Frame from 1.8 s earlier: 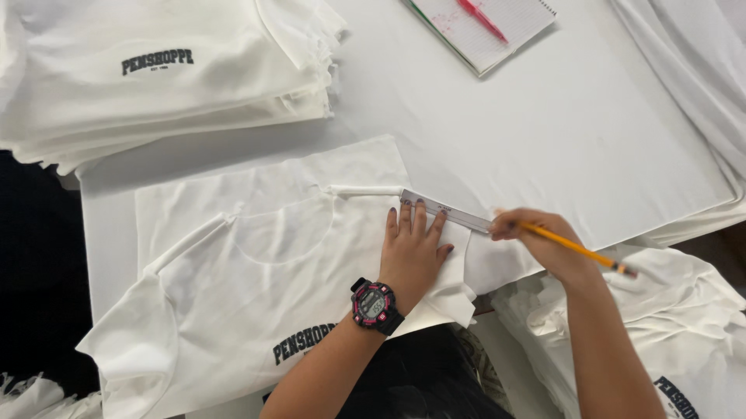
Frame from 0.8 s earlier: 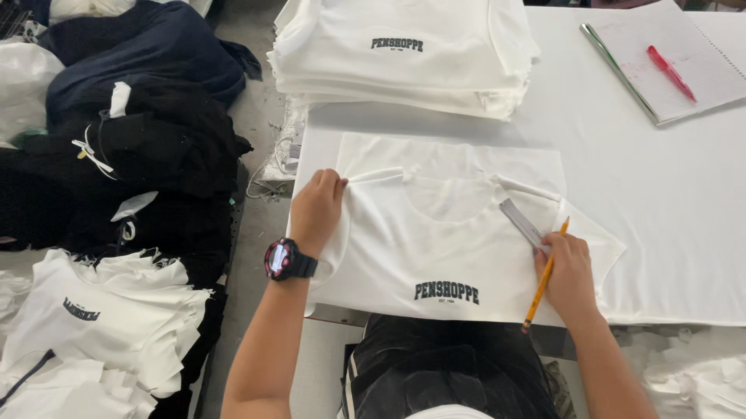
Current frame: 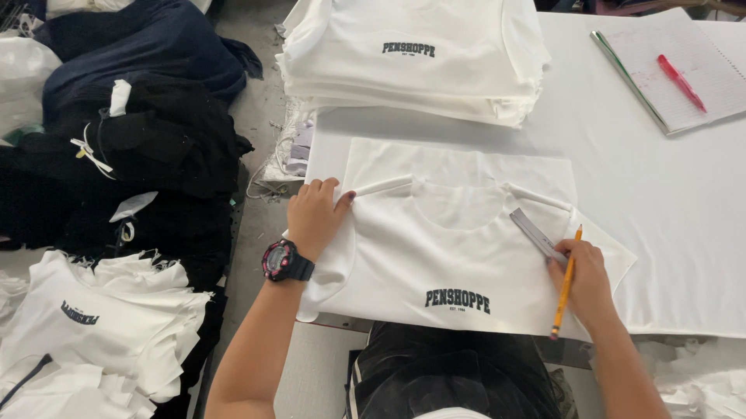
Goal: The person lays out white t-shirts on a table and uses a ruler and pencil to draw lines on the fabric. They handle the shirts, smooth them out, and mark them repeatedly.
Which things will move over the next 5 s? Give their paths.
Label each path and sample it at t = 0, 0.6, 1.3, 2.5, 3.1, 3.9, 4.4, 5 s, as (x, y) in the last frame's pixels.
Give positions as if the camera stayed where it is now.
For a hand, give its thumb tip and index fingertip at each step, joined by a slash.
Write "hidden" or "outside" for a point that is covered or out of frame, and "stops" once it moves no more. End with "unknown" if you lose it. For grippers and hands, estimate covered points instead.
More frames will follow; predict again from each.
white Penshoppe t-shirt: (459, 247) (454, 245) (501, 243) (499, 240) (491, 241) (427, 247) (493, 239) (500, 239)
small metal ruler: (540, 239) (575, 200) (617, 189) (546, 212) (507, 186) (406, 185) (377, 210) (370, 215)
yellow pencil: (567, 282) (557, 239) (605, 235) (545, 260) (524, 239) (446, 229) (417, 240) (421, 250)
left hand: (353, 199)/(334, 195) (366, 195)/(343, 201) (405, 189)/(384, 198) (383, 200)/(364, 201) (338, 232)/(331, 227) (362, 216)/(350, 216) (359, 237)/(357, 222) (401, 259)/(380, 229)
right hand: (556, 263)/(563, 254) (551, 224)/(568, 226) (610, 227)/(614, 219) (547, 236)/(553, 240) (511, 219)/(519, 216) (426, 212)/(429, 207) (390, 228)/(388, 228) (404, 235)/(399, 230)

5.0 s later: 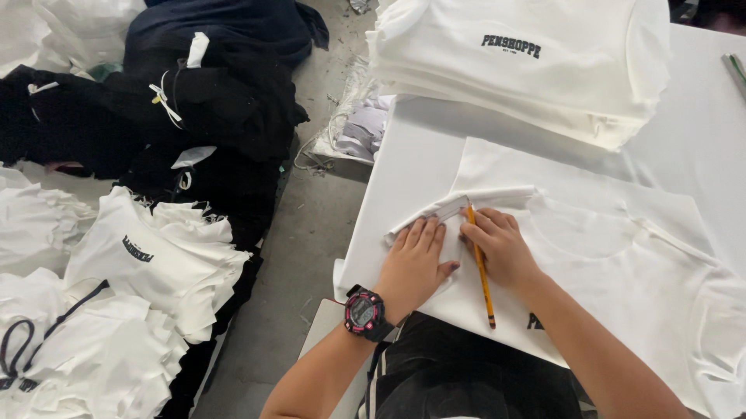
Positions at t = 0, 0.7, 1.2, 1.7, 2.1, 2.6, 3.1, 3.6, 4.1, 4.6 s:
white Penshoppe t-shirt: (577, 274) (578, 276) (594, 280) (594, 280) (615, 278) (602, 266) (602, 257) (599, 257) stops
small metal ruler: (434, 218) (382, 188) (386, 188) (485, 220) (532, 181) (517, 187) (514, 194) (513, 196) (511, 198) (508, 200)
yellow pencil: (480, 264) (501, 259) (506, 282) (524, 204) (570, 200) (560, 203) (560, 209) stops
left hand: (460, 270)/(442, 234) (378, 212)/(386, 201) (381, 207)/(374, 185) (475, 232)/(468, 213) (432, 204)/(418, 208) (467, 202)/(443, 200) (458, 200)/(434, 204) (429, 209)/(406, 215) (466, 247)/(473, 211) (425, 250)/(414, 209)
right hand: (465, 244)/(460, 238) (485, 237)/(479, 229) (482, 252)/(482, 240) (516, 229)/(520, 228) (549, 210)/(549, 218) (539, 217)/(537, 227) (541, 220)/(541, 227) (541, 222)/(540, 229) stops

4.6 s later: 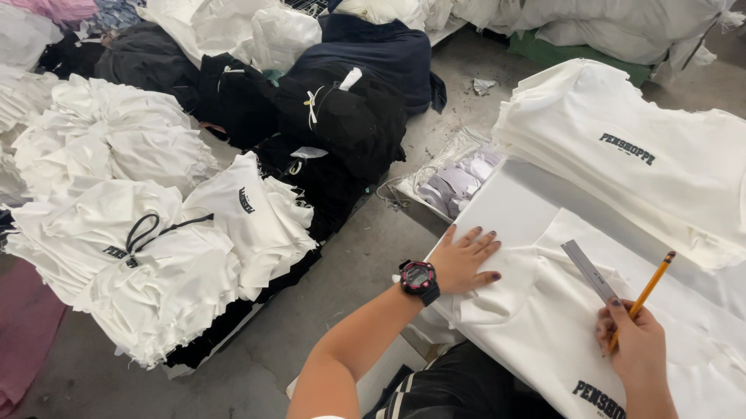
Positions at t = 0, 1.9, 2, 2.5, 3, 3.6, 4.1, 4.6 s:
white Penshoppe t-shirt: (670, 343) (650, 354) stops
small metal ruler: (591, 274) (592, 277) (582, 276) (504, 287) (499, 278) (485, 257) (498, 252) (497, 253)
yellow pencil: (640, 301) (643, 302) (637, 298) (564, 288) (648, 364) (613, 373) stops
left hand: (503, 281)/(501, 247) outside (571, 405)/(595, 403) (538, 308)/(546, 296) (519, 294)/(527, 276) (501, 270)/(509, 255) (523, 276)/(527, 253) (540, 306)/(526, 269)
right hand: (613, 304)/(613, 311) (616, 309)/(615, 313) (610, 309)/(610, 312) (548, 315)/(545, 312) (677, 328)/(632, 340) (604, 348)/(602, 333) (600, 344)/(598, 332) (598, 345)/(598, 332)

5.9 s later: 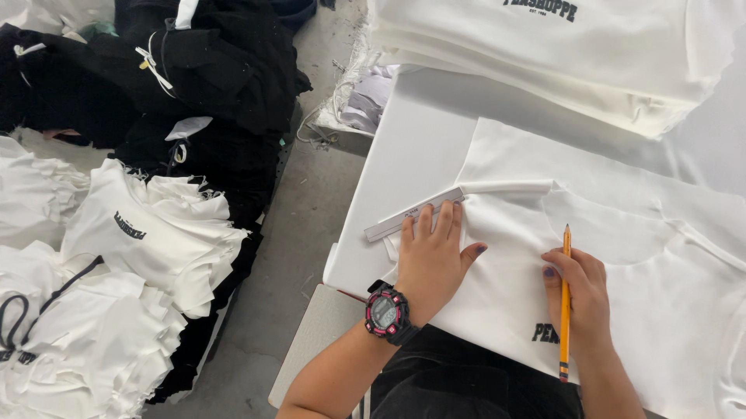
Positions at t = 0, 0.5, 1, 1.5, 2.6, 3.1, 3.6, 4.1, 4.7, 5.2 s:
yellow pencil: (565, 303) (569, 304) (566, 225) (554, 210) (551, 212) (552, 202) (551, 201) (548, 190) (546, 177) (528, 189)
right hand: (551, 276)/(547, 264) (557, 276)/(553, 260) (493, 211)/(500, 204) (494, 204)/(500, 201) (494, 198)/(501, 201) (496, 193)/(501, 203) (495, 194)/(498, 202) (492, 189)/(497, 199) (487, 184)/(494, 193) (480, 210)/(481, 203)

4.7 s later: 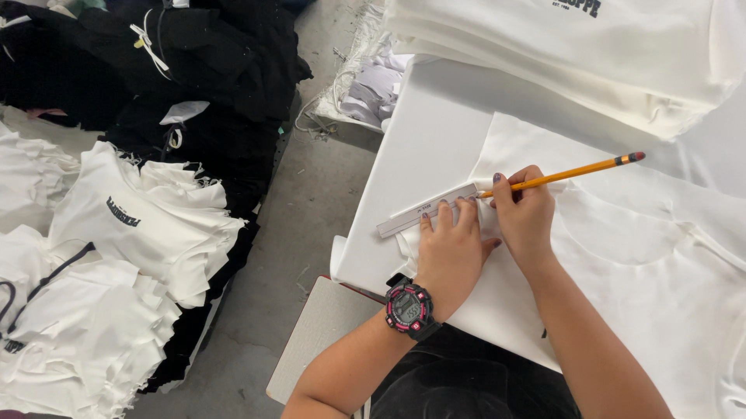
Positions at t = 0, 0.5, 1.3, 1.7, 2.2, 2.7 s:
yellow pencil: (562, 176) (544, 188) (442, 197) (429, 230) (714, 271) (631, 305)
left hand: (498, 246)/(469, 212) (496, 246)/(468, 213) (486, 235)/(467, 229) (486, 235)/(468, 227) (428, 212)/(422, 203) (615, 317)/(622, 316)
right hand: (501, 181)/(507, 191) (494, 208)/(495, 201) (412, 230)/(417, 228) (411, 240)/(410, 242) (613, 270)/(599, 282) (627, 323)/(642, 308)

